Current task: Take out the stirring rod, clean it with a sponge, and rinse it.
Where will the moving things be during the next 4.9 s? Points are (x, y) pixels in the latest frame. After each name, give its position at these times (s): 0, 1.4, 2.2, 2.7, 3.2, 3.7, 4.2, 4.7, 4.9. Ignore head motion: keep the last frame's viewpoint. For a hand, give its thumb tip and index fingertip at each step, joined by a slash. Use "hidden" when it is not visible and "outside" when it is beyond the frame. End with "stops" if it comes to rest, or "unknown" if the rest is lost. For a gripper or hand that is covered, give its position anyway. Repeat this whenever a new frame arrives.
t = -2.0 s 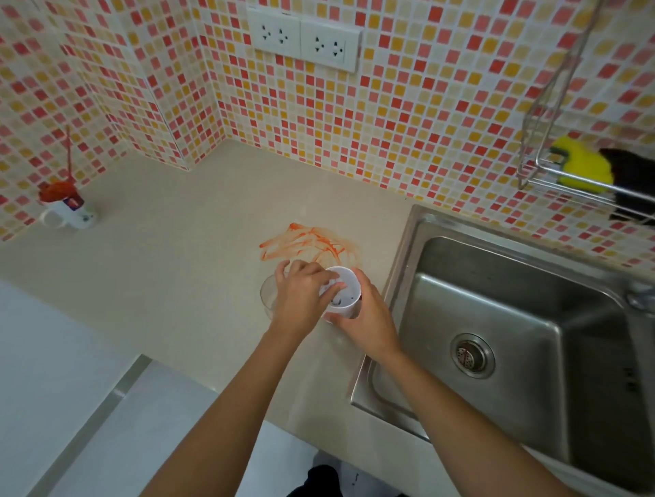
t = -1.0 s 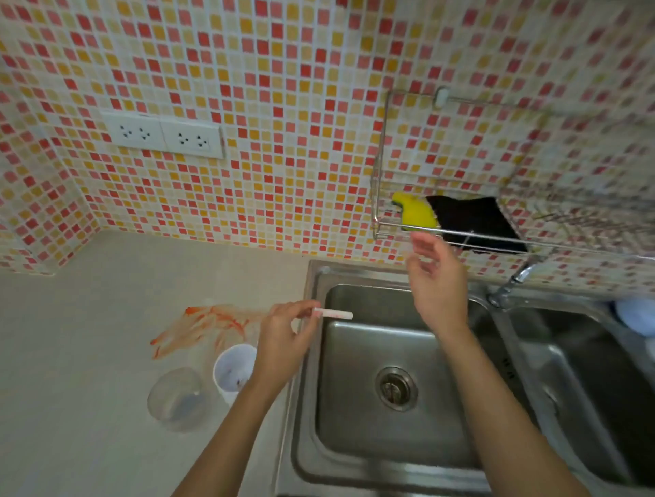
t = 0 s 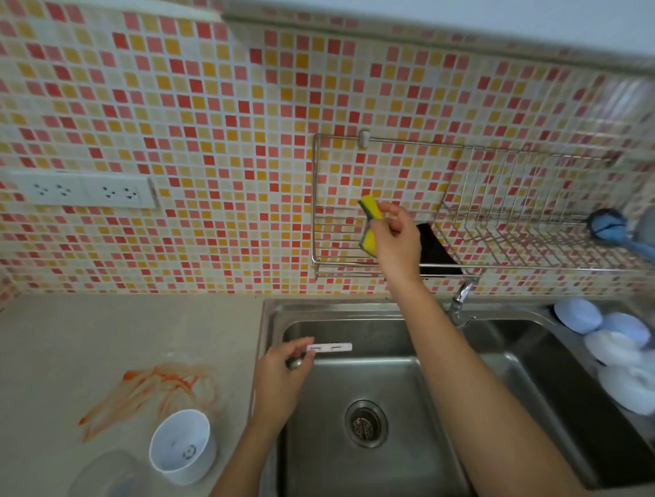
white stirring rod: (330, 347) (383, 332) (389, 326) (390, 329) stops
yellow and green sponge: (370, 224) (394, 332) (403, 328) (392, 331) (399, 331) (397, 333) (384, 332) (397, 335) (395, 331)
left hand: (312, 352)/(314, 339) (372, 333)/(368, 326) (380, 328)/(383, 330) (373, 323)/(380, 335) (381, 323)/(386, 335) (385, 334)/(384, 330) (375, 322)/(386, 343) (384, 324)/(390, 342) (394, 332)/(390, 329)
right hand: (375, 218)/(377, 203) (393, 338)/(389, 320) (400, 339)/(399, 318) (387, 346)/(384, 331) (393, 345)/(397, 316) (397, 345)/(399, 321) (386, 355)/(385, 326) (394, 349)/(399, 325) (397, 344)/(395, 323)

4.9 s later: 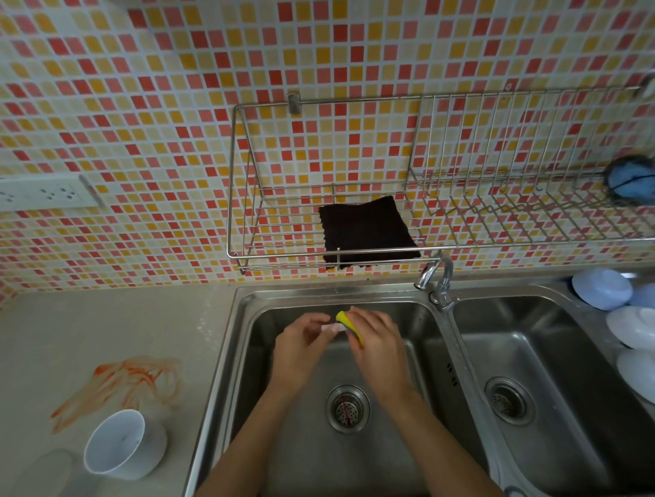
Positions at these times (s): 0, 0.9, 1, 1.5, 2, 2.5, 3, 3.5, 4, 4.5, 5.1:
white stirring rod: (334, 328) (338, 325) (333, 327) (360, 329) (404, 327) (421, 308) (419, 308) (380, 313) (357, 327) (383, 321) (366, 334)
yellow and green sponge: (348, 324) (356, 318) (347, 324) (359, 343) (453, 318) (442, 318) (448, 323) (422, 336) (414, 317) (446, 318) (461, 308)
left hand: (336, 328)/(334, 324) (323, 322)/(332, 339) (321, 320)/(331, 337) (340, 327)/(347, 346) (391, 333)/(394, 325) (411, 312)/(412, 302) (410, 309)/(410, 298) (368, 315)/(367, 307) (347, 330)/(344, 322) (375, 321)/(372, 314) (361, 333)/(358, 327)
right hand: (350, 338)/(348, 316) (357, 337)/(361, 311) (348, 347)/(350, 318) (363, 360)/(364, 335) (449, 323)/(460, 297) (443, 325)/(448, 290) (448, 331)/(456, 297) (416, 321)/(410, 319) (413, 314)/(409, 317) (437, 322)/(437, 315) (449, 303)/(448, 292)

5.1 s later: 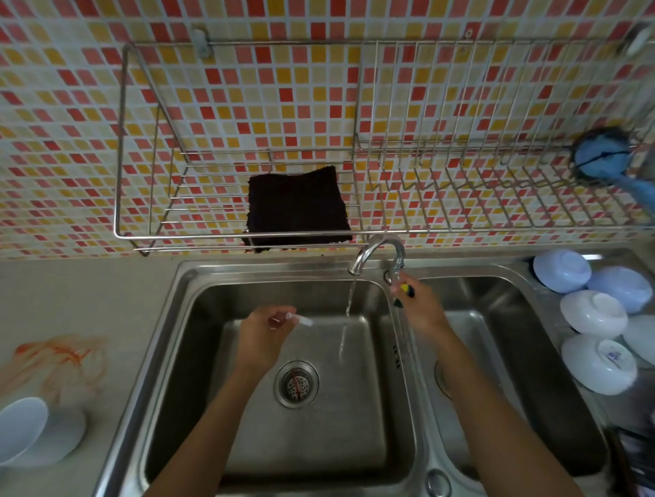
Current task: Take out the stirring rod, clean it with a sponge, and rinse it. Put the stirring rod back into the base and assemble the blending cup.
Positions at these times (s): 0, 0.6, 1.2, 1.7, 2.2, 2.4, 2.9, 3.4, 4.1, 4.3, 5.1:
white stirring rod: (300, 319) (288, 353) (222, 342) (120, 346) outside outside outside (2, 440) outside (5, 439) (9, 440)
white blender base: (39, 433) (39, 433) (39, 433) (39, 433) (39, 433) (39, 430) (53, 425) (45, 428) (42, 428) stops
yellow and green sponge: (404, 292) (339, 355) (250, 257) (210, 197) (222, 201) stops
left hand: (293, 318)/(293, 310) (287, 361)/(286, 351) (213, 340)/(213, 330) (107, 343)/(109, 335) outside outside outside outside/(2, 422) outside/(2, 430) outside/(6, 429) outside/(4, 423)
right hand: (393, 286)/(395, 273) (337, 358)/(335, 356) (241, 237)/(241, 246) (197, 182)/(223, 177) (82, 411)/(75, 367) outside/(22, 409) outside/(37, 406) outside/(27, 409) outside/(24, 413) outside/(13, 416) outside/(25, 412)

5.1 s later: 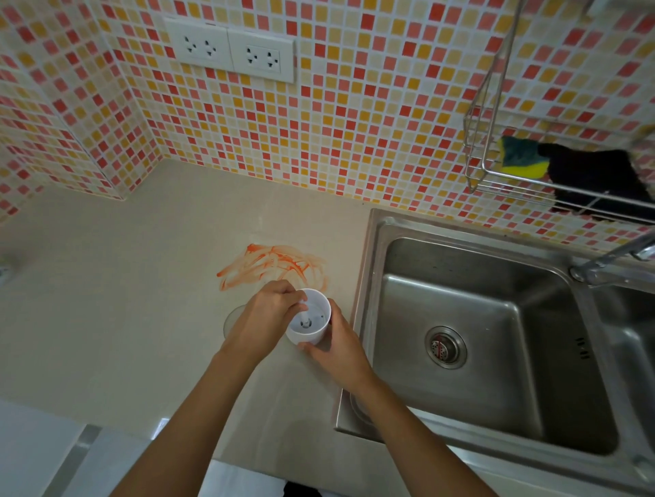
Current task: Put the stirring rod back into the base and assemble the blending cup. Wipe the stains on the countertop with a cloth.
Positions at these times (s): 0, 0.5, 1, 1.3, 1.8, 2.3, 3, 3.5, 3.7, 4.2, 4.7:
white blender base: (309, 318) (312, 317) (300, 309) (260, 314) (257, 318) (259, 321) (247, 314) (247, 314) (247, 314) (247, 314) (257, 323)
clear plastic cup: (234, 324) (234, 324) (248, 334) (245, 340) (249, 344) (241, 346) hidden hidden hidden hidden hidden
black cloth: (597, 181) (597, 181) hidden hidden hidden hidden (561, 177) (565, 180) (544, 169) (527, 165) (318, 317)
left hand: (297, 307)/(300, 302) (304, 314)/(309, 305) (257, 360)/(226, 312) (273, 351)/(250, 315) (269, 349)/(241, 311) (262, 348)/(247, 311) (569, 157)/(553, 109) (576, 176)/(546, 128) (571, 180)/(544, 131) (411, 248)/(386, 205) (290, 342)/(239, 305)
right hand: (294, 338)/(314, 299) (294, 340)/(316, 301) (292, 336)/(307, 283) (250, 339)/(245, 281) (240, 351)/(249, 285) (235, 364)/(260, 290) (604, 148)/(628, 125) (580, 170)/(573, 167) (596, 148)/(592, 152) (592, 151)/(602, 134) (316, 332)/(312, 324)

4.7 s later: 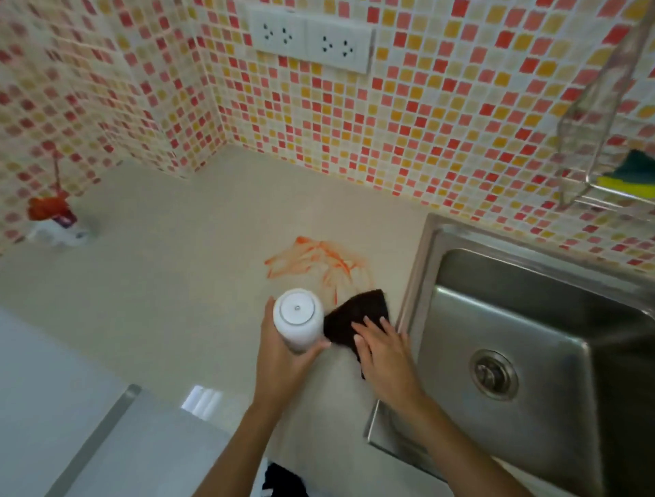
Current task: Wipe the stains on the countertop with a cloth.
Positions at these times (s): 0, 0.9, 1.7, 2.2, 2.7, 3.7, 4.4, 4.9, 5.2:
white blender base: (299, 318) (237, 264) (230, 241) (226, 225) (211, 217) (211, 220) (225, 218) (247, 223) (242, 234)
black cloth: (358, 320) (342, 322) (351, 298) (322, 285) (293, 270) (313, 214) (344, 221) (344, 291) (388, 242)
left hand: (331, 343)/(284, 297) (266, 281)/(220, 247) (260, 252)/(218, 226) (249, 241)/(209, 207) (240, 234)/(200, 203) (240, 239)/(199, 210) (257, 237)/(218, 208) (275, 246)/(237, 216) (270, 256)/(233, 223)
right hand: (357, 336)/(353, 327) (336, 320)/(341, 311) (327, 284)/(349, 268) (299, 274)/(315, 254) (273, 255)/(290, 237) (293, 203)/(306, 190) (324, 211)/(337, 198) (321, 275)/(339, 258) (368, 228)/(383, 217)

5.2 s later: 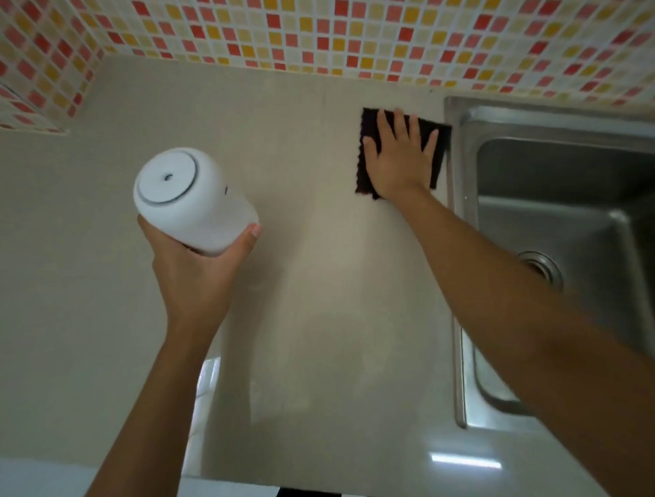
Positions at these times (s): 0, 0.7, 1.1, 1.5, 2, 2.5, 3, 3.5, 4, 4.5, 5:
white blender base: (192, 201) (157, 203) (104, 171) (123, 185) (105, 155) (160, 173) (270, 203) (282, 219) (282, 219) (282, 219) hidden
black cloth: (402, 153) (372, 160) (325, 184) (276, 153) (304, 221) (399, 239) (416, 298) (422, 253) (517, 250) outside outside
left hand: (255, 226)/(170, 188) (225, 222)/(139, 188) (180, 186)/(87, 160) (197, 207)/(110, 170) (184, 181)/(84, 139) (230, 202)/(132, 160) (315, 233)/(242, 185) (316, 265)/(245, 211) (551, 290)/(509, 223) outside unknown
right hand: (372, 138)/(386, 117) (346, 142)/(374, 122) (291, 170)/(302, 141) (242, 134)/(258, 106) (268, 209)/(285, 178) (362, 225)/(380, 192) (385, 286)/(391, 249) (400, 234)/(407, 213) (539, 218)/(531, 218) outside unknown

